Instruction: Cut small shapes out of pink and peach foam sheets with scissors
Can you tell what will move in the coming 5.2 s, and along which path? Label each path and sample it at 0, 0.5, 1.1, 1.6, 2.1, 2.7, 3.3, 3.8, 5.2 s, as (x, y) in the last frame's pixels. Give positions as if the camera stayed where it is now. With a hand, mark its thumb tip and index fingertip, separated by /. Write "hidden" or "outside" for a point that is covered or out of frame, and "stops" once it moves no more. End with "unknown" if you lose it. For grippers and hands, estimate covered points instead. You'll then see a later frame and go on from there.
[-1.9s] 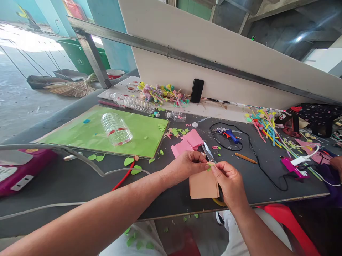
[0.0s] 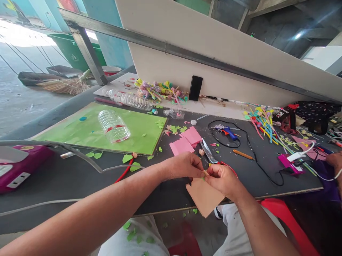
peach foam sheets: (206, 196) (208, 198) (216, 148) (221, 153) (228, 148) (222, 150) (217, 151) (216, 153) (217, 148)
small green shape template: (205, 175) (204, 176) (202, 146) (207, 153) (213, 152) (208, 156) (206, 160) (204, 164) (208, 159)
left hand: (207, 176)/(202, 177) (203, 179)/(199, 179) (203, 147)/(201, 153) (208, 154)/(207, 158) (202, 147)/(208, 151) (208, 155)/(207, 158) (209, 158)/(205, 161) (207, 161)/(205, 164) (209, 158)/(207, 160)
right hand: (202, 178)/(207, 181) (208, 173)/(207, 181) (205, 158)/(207, 144) (209, 155)/(210, 149) (215, 153)/(215, 151) (208, 155)/(209, 149) (208, 158)/(209, 148) (208, 159)/(207, 150) (211, 160)/(213, 153)

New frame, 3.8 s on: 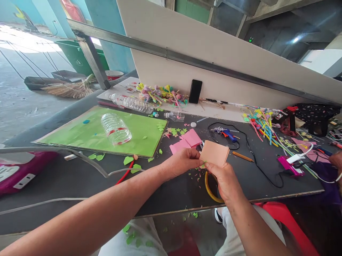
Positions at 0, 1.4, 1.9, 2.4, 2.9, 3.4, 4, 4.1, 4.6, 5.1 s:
small green shape template: (203, 166) (207, 161) (207, 161) (208, 160) (208, 160) (207, 160) stops
left hand: (206, 163)/(204, 165) (208, 159)/(206, 162) (207, 158)/(207, 164) (206, 158)/(207, 165) (209, 161)/(208, 163) (207, 159)/(205, 163) (207, 160)/(206, 162) (208, 160)/(206, 162) (205, 155)/(206, 161) (205, 155)/(204, 162)
right hand: (206, 161)/(206, 152) (209, 161)/(212, 155) (211, 161)/(213, 154) (210, 160)/(212, 155) (210, 160)/(212, 154) (213, 160)/(211, 159) (210, 161)/(211, 157) (210, 161)/(211, 157) (208, 161)/(209, 157) (209, 162)/(208, 157)

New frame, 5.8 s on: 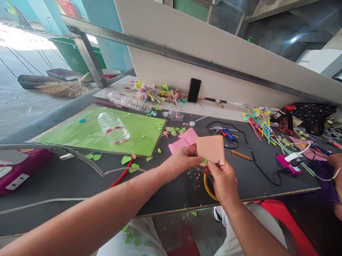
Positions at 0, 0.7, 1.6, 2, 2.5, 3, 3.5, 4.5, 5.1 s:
peach foam sheets: (211, 150) (197, 133) (184, 121) (184, 118) (188, 121) (191, 124) stops
small green shape template: (204, 161) (197, 146) (186, 135) (187, 133) (188, 137) (190, 140) stops
scissors with red and yellow handles: (212, 174) (212, 168) (234, 160) (223, 164) (207, 171) stops
left hand: (206, 160)/(205, 161) (196, 144)/(195, 147) (186, 133)/(186, 139) (185, 133)/(186, 139) (189, 136)/(189, 141) stops
right hand: (208, 161)/(208, 155) (217, 179)/(216, 166) (226, 172)/(224, 155) unknown

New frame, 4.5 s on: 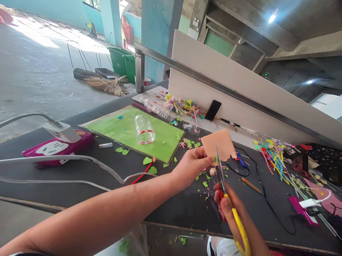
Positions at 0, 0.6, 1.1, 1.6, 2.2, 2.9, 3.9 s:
peach foam sheets: (219, 146) (218, 145) (217, 145) (217, 145) (216, 147) (212, 140) (230, 172)
small green shape template: (215, 160) (215, 159) (215, 159) (215, 160) (216, 161) (213, 154) (227, 186)
scissors with red and yellow handles: (224, 192) (224, 192) (224, 192) (224, 192) (223, 192) (229, 193) (251, 191)
left hand: (217, 159)/(217, 162) (217, 158)/(217, 162) (217, 157)/(216, 161) (216, 158)/(216, 163) (218, 160)/(213, 167) (213, 153)/(211, 160) (229, 185)/(228, 187)

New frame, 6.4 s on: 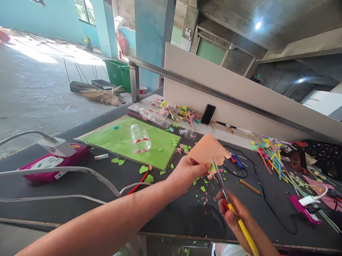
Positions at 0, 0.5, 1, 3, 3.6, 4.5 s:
peach foam sheets: (209, 153) (211, 155) (208, 153) (211, 153) (212, 152) (211, 167)
small green shape template: (212, 169) (212, 172) (211, 169) (221, 167) (220, 167) (206, 184)
scissors with red and yellow handles: (227, 198) (224, 197) (221, 195) (222, 197) (222, 197) (249, 192)
left hand: (212, 166)/(213, 164) (213, 168)/(213, 168) (213, 166)/(212, 166) (220, 166)/(222, 162) (220, 165)/(220, 162) (209, 181)/(213, 178)
right hand: (229, 210)/(218, 199) (223, 207)/(216, 196) (219, 203)/(212, 195) (215, 197)/(210, 195) (216, 198)/(210, 192) (245, 196)/(238, 188)

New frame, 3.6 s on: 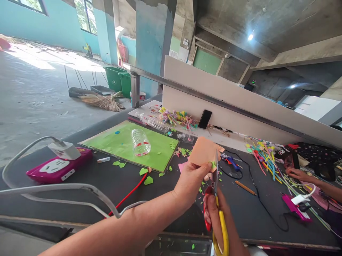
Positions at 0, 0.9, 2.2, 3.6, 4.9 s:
peach foam sheets: (206, 153) (206, 167) (220, 181) (197, 149) (206, 163)
small green shape template: (213, 166) (201, 182) (213, 191) (193, 158) (198, 170)
scissors with red and yellow handles: (216, 193) (241, 189) (234, 190) (214, 201) (219, 205)
left hand: (213, 164)/(214, 162) (204, 179)/(208, 177) (211, 190)/(213, 190) (194, 159)/(193, 161) (199, 171)/(195, 173)
right hand: (210, 194)/(206, 190) (236, 192)/(232, 186) (217, 188)/(226, 175) (218, 206)/(207, 214) (218, 209)/(212, 212)

